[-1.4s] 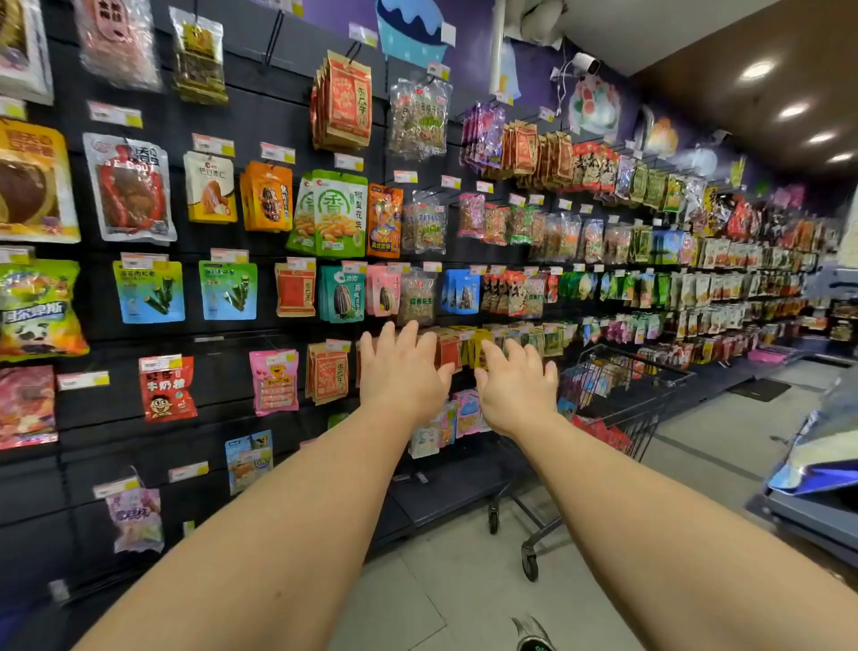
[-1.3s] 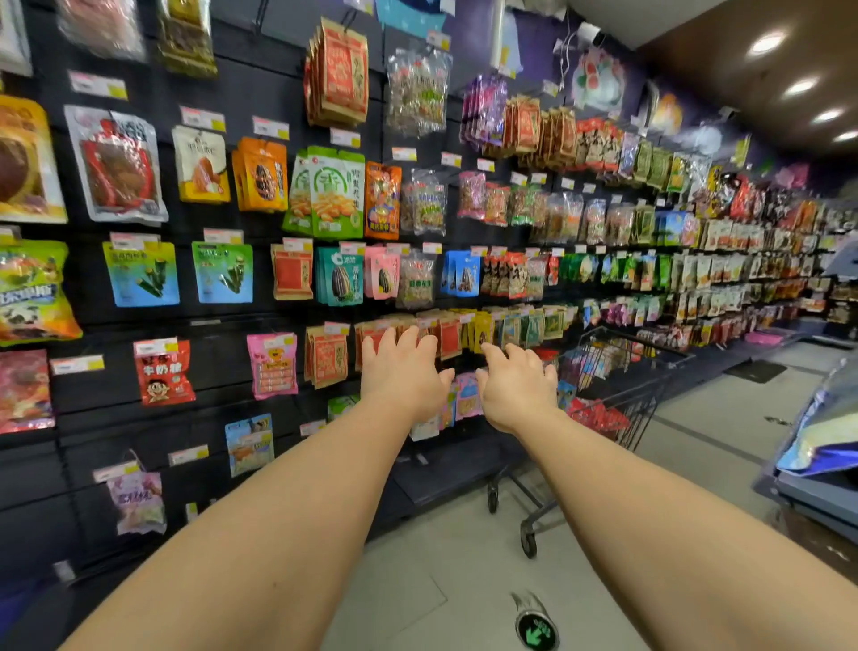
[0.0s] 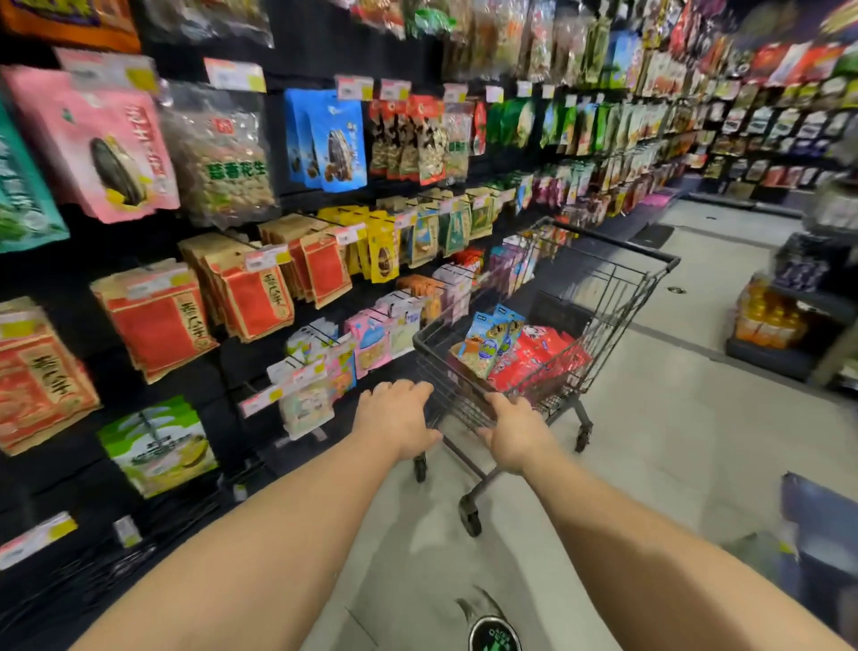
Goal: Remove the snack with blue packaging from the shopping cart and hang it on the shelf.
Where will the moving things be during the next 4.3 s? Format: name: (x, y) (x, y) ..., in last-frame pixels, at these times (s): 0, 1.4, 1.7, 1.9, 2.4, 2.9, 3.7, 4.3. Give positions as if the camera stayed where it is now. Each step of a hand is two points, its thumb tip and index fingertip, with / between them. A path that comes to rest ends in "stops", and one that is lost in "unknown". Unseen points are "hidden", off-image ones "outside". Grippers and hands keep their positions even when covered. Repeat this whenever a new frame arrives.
blue stone candy bag: (476, 346) (476, 346) (476, 346) (481, 346) (489, 338) (464, 355) (449, 326) (302, 379)
blue stone candy bag: (505, 330) (505, 330) (505, 330) (505, 330) (505, 330) (507, 333) (489, 330) (354, 352)
left hand: (444, 432)/(429, 384) (482, 334)/(470, 323) (483, 347)/(466, 339) (482, 350)/(464, 342) (481, 330)/(459, 329) (466, 342)/(462, 340) (458, 311)/(452, 312) (311, 358)/(310, 368)
right hand: (479, 429)/(486, 397) (505, 336)/(511, 337) (501, 343)/(504, 347) (492, 347)/(497, 351) (502, 331)/(509, 336) (506, 341)/(510, 341) (499, 299)/(500, 309) (351, 299)/(350, 313)

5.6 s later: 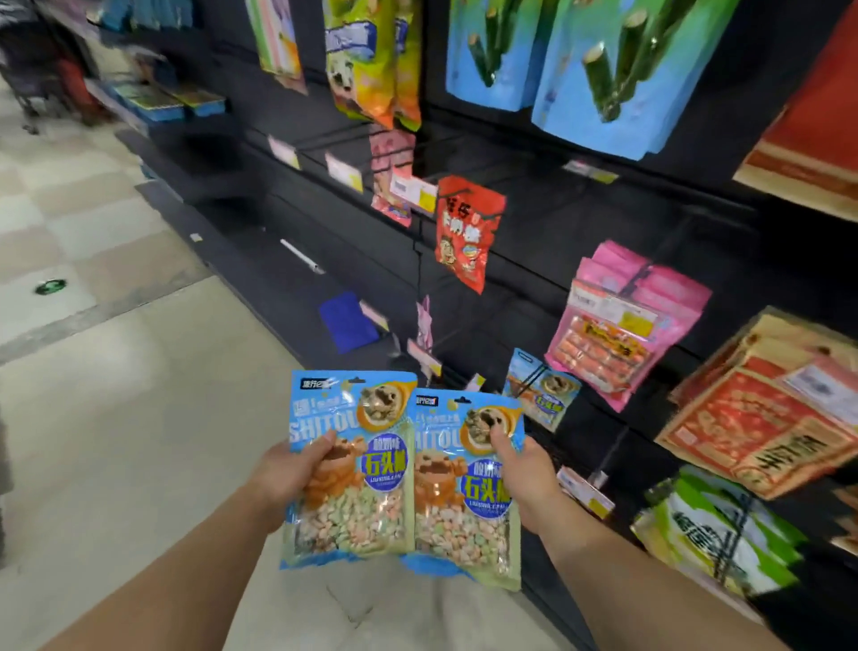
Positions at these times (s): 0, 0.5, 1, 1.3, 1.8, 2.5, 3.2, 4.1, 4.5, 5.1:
blue stone candy bag: (351, 467) (353, 419) (378, 444) (390, 447) (401, 439) (420, 441) (422, 444) (459, 456) (480, 451) (487, 442)
blue stone candy bag: (465, 485) (435, 477) (453, 465) (472, 446) (477, 429) (485, 432) (484, 429) (506, 383) stops
left hand: (335, 438)/(342, 457) (361, 379)/(354, 411) (387, 411)/(373, 440) (396, 411)/(384, 442) (407, 409)/(395, 435) (422, 406)/(417, 427) (427, 410)/(422, 431) (460, 425)/(457, 435) (468, 413)/(474, 418) (478, 396)/(479, 404)
right hand: (496, 424)/(491, 432) (478, 454)/(472, 467) (490, 459)/(481, 468) (504, 441)/(497, 450) (505, 428)/(499, 439) (516, 434)/(508, 437) (517, 435)/(508, 435) (500, 446)/(495, 444) (511, 440)/(501, 441) (519, 432)/(509, 429)

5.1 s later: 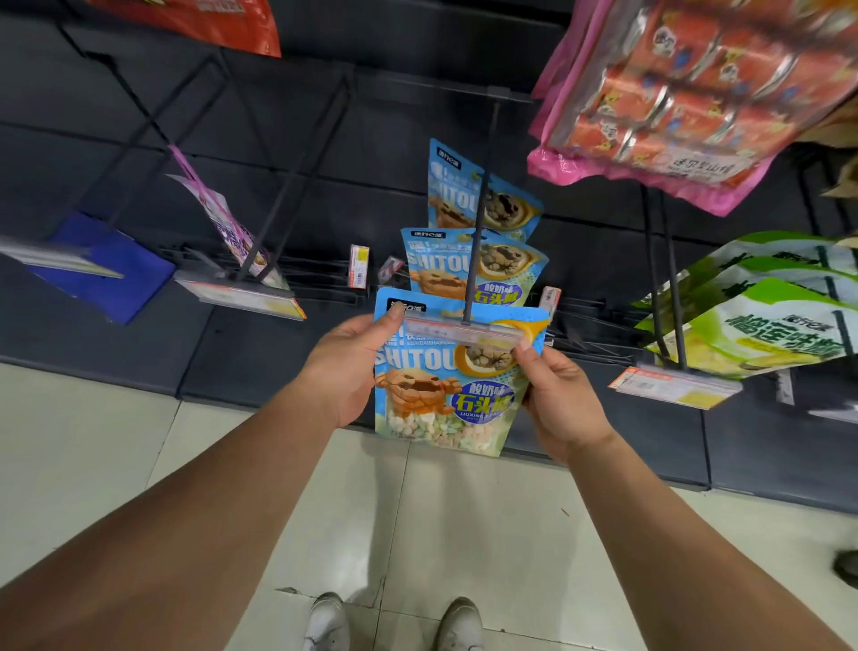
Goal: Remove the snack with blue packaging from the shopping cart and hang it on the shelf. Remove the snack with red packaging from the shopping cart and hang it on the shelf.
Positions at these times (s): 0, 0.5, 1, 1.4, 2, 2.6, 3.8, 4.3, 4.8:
blue stone candy bag: (453, 373) (460, 362) (462, 296) stops
left hand: (403, 310)/(410, 321) (411, 320)/(417, 317) (400, 342)/(402, 339) (409, 397)/(399, 344) (679, 620)/(644, 471) unknown
right hand: (514, 340)/(491, 342) (514, 333)/(499, 332) (510, 360)/(509, 347) (493, 391)/(504, 346) (727, 636)/(760, 529) unknown

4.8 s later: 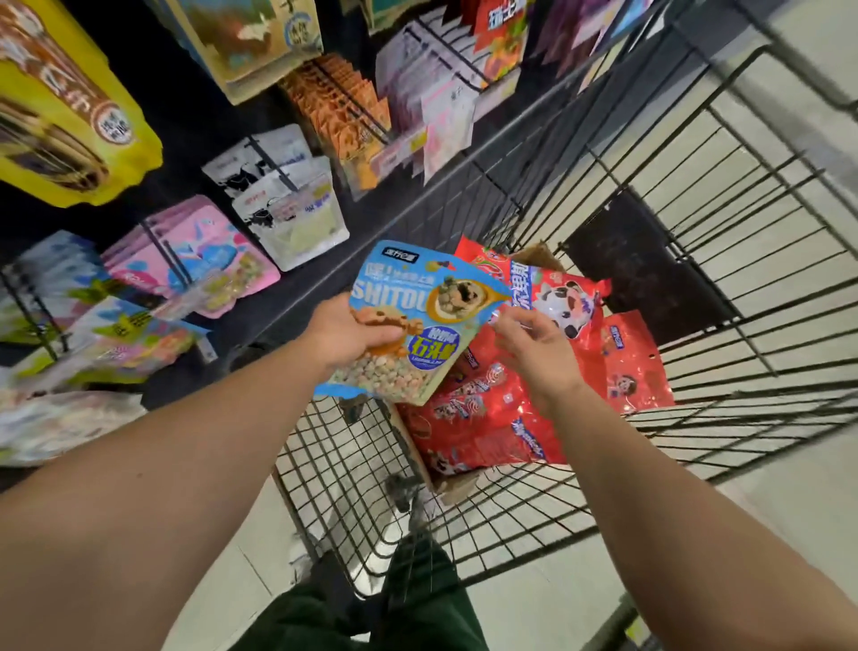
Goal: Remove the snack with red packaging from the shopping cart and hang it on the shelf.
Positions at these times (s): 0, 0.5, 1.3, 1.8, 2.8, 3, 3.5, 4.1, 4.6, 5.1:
blue stone candy bag: (413, 323) (354, 340) (308, 338) outside outside outside outside outside outside outside
red Alpenliebe candy bag: (472, 405) (472, 405) (427, 372) outside outside outside outside outside outside outside
left hand: (402, 338)/(387, 315) (353, 345)/(337, 331) (290, 343)/(280, 339) outside outside outside outside outside outside outside
right hand: (496, 318)/(498, 317) (505, 403)/(529, 393) (424, 336)/(414, 344) outside outside outside outside outside outside outside

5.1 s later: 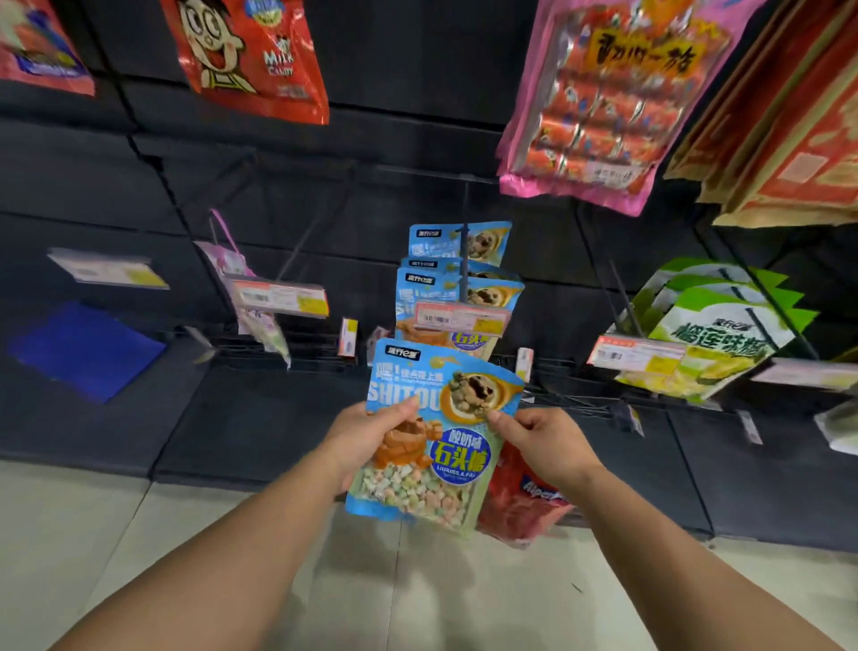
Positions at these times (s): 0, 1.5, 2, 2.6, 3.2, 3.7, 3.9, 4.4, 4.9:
blue stone candy bag: (432, 435) (433, 392) (449, 372) (440, 377) (451, 366) (462, 330) stops
red Alpenliebe candy bag: (523, 494) (532, 496) (524, 506) (520, 514) (521, 514) (511, 511) (491, 503) (427, 477) (411, 450)
left hand: (422, 402)/(416, 412) (426, 359)/(417, 365) (439, 338)/(429, 347) (418, 342)/(415, 357) (434, 331)/(425, 347) (416, 355)/(387, 348) (436, 480)/(425, 467) (421, 472)/(409, 442) (394, 441)/(393, 411)
right hand: (487, 410)/(493, 441) (514, 449)/(514, 453) (508, 456)/(514, 466) (501, 471)/(504, 479) (503, 472)/(506, 478) (494, 467)/(498, 473) (474, 456)/(479, 466) (449, 415)/(445, 426) (414, 453)/(421, 412)

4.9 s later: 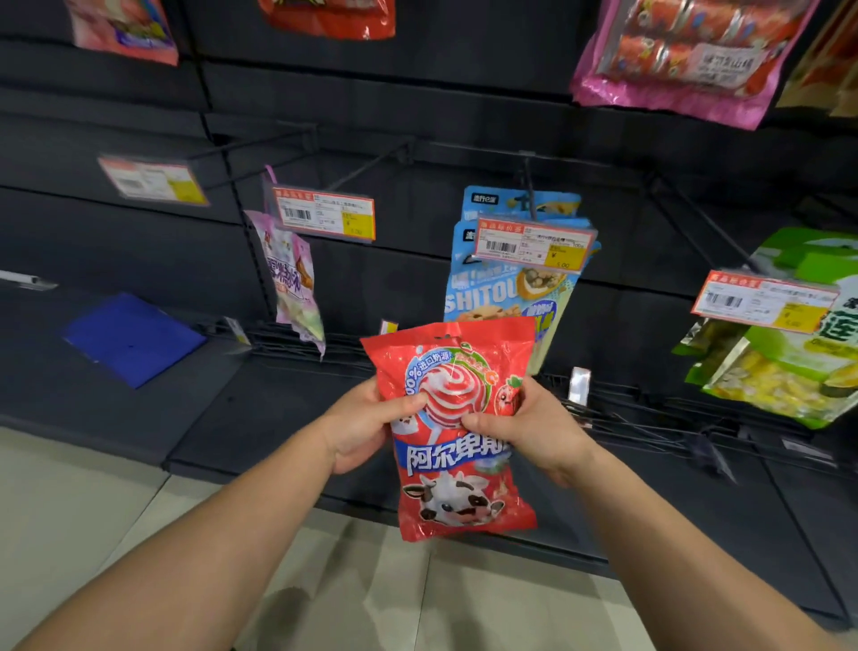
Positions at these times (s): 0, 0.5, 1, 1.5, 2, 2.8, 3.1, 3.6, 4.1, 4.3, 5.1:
red Alpenliebe candy bag: (456, 427) (382, 93) hidden hidden hidden hidden hidden hidden outside outside hidden
left hand: (437, 406)/(435, 385) (395, 312)/(380, 310) outside outside outside outside outside outside outside outside unknown
right hand: (460, 426)/(469, 385) (423, 314)/(433, 281) outside outside outside outside outside outside outside outside unknown

